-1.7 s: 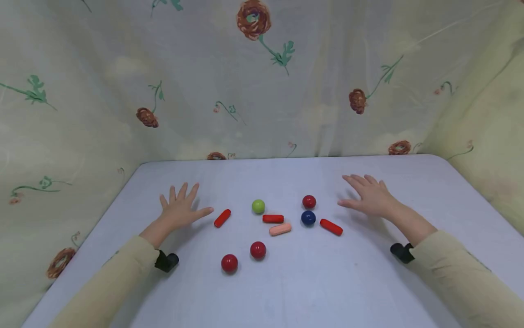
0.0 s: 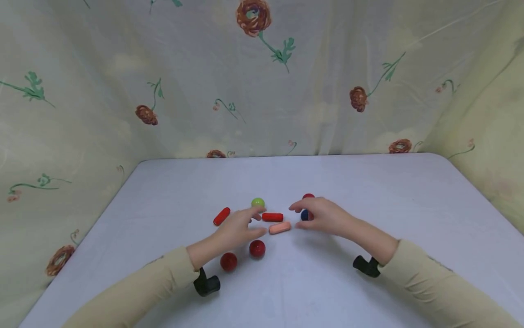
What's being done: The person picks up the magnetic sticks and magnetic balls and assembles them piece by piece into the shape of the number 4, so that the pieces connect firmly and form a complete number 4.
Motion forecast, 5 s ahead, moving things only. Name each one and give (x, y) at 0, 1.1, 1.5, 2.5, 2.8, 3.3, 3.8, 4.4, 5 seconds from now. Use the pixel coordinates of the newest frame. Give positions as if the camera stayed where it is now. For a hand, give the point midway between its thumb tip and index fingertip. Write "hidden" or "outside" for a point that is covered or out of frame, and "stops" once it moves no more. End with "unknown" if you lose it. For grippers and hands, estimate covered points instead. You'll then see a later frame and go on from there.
pink magnetic stick: (279, 228) (279, 228) (280, 230) (284, 237) (283, 237) (284, 238) (284, 238) (284, 238) (283, 232)
red magnetic ball: (257, 249) (257, 249) (257, 249) (257, 249) (257, 249) (257, 246) (258, 240) stops
left hand: (272, 217) (277, 223) (278, 226) (284, 232) (278, 229) (267, 242) (268, 236) stops
right hand: (297, 216) (288, 222) (289, 225) (293, 233) stops

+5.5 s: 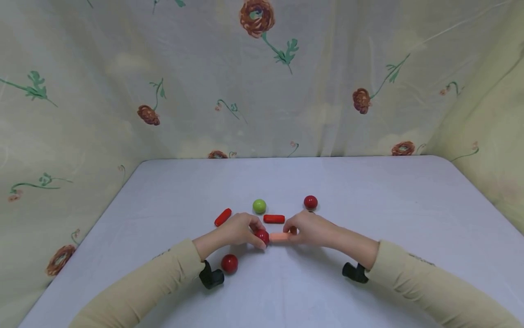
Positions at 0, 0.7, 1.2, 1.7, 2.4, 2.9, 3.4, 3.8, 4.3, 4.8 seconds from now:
red magnetic ball: (261, 238) (263, 238) (262, 238) (262, 237) (262, 237) (263, 238) (263, 237) (263, 237) (265, 247) (268, 254)
blue magnetic ball: (310, 214) (310, 214) (310, 214) (309, 222) (304, 232) (301, 236) (301, 235) (300, 236) (296, 229) (293, 228)
left hand: (270, 235) (271, 232) (271, 232) (271, 232) (271, 232) (272, 232) (272, 232) (272, 231) (271, 239) (275, 247)
right hand: (290, 234) (291, 234) (302, 213) (309, 215) (305, 227) (302, 229) (302, 230) (302, 230) (299, 223) (298, 219)

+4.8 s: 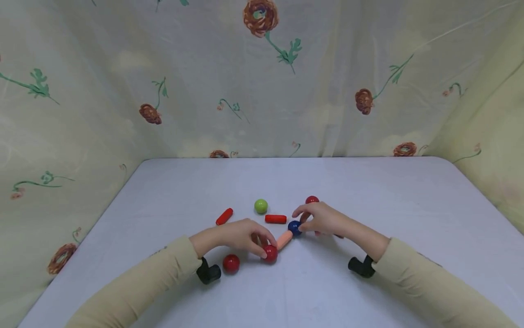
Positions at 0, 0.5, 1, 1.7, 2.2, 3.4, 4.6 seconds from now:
red magnetic ball: (269, 254) (271, 258) (282, 256) (283, 255) stops
blue magnetic ball: (295, 228) (286, 226) (285, 222) stops
red magnetic stick: (338, 236) (334, 229) (333, 233) (327, 239) (319, 248) (307, 260) (306, 260)
left hand: (276, 247) (276, 252) (288, 249) stops
right hand: (300, 219) (326, 221) (330, 228) (328, 235) (321, 243) (309, 255) (307, 255)

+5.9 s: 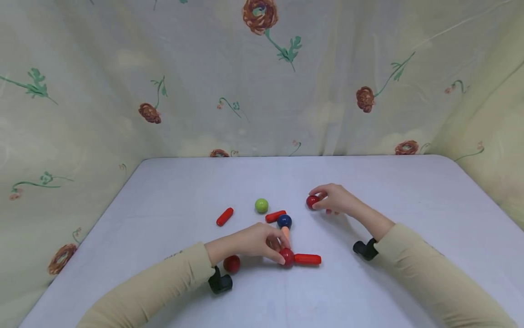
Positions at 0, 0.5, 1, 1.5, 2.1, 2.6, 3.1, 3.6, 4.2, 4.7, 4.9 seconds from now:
red magnetic ball: (287, 257) (287, 257) (286, 257) (287, 257) (287, 257) (287, 257) (287, 257) (283, 259) (276, 260) stops
red magnetic ball: (313, 201) (313, 204) (317, 215) (325, 233) (333, 253) (332, 257) (329, 259) (326, 260) (319, 260) stops
right hand: (314, 198) (313, 200) (317, 211) (324, 229) (331, 249) (331, 253) (329, 254) (327, 255) (320, 254) (307, 212) (294, 205)

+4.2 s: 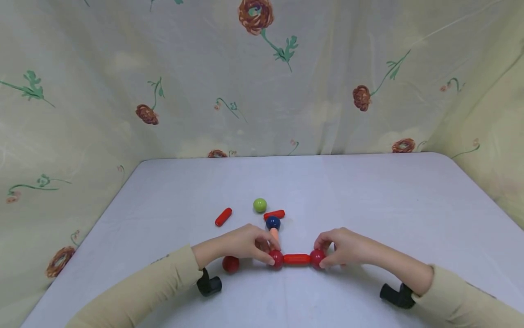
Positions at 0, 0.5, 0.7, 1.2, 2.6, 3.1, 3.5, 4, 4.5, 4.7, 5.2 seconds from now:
red magnetic stick: (274, 214) (274, 214) (274, 214) (275, 214) (313, 226) (314, 229) stops
left hand: (281, 252) (280, 251) (280, 252) (280, 252) (284, 249) (284, 247) (284, 246) (284, 246) (284, 246) (281, 241) (247, 257)
right hand: (319, 252) (305, 211) (292, 204) (281, 209) (312, 219) (313, 222) (313, 224) (314, 225) (317, 231) stops

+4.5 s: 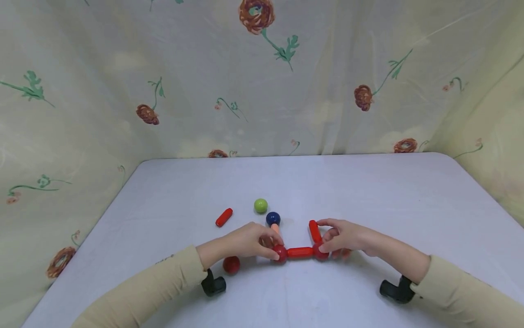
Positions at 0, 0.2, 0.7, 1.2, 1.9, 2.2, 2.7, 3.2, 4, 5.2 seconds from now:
red magnetic ball: (231, 264) (231, 264) (231, 265) (237, 254) (272, 216) (288, 207) (302, 205) (305, 209) (309, 216) (308, 217)
left hand: (285, 246) (282, 242) (248, 258) (249, 250) (281, 212) (296, 205) (309, 202) (311, 208) (313, 215) (248, 197)

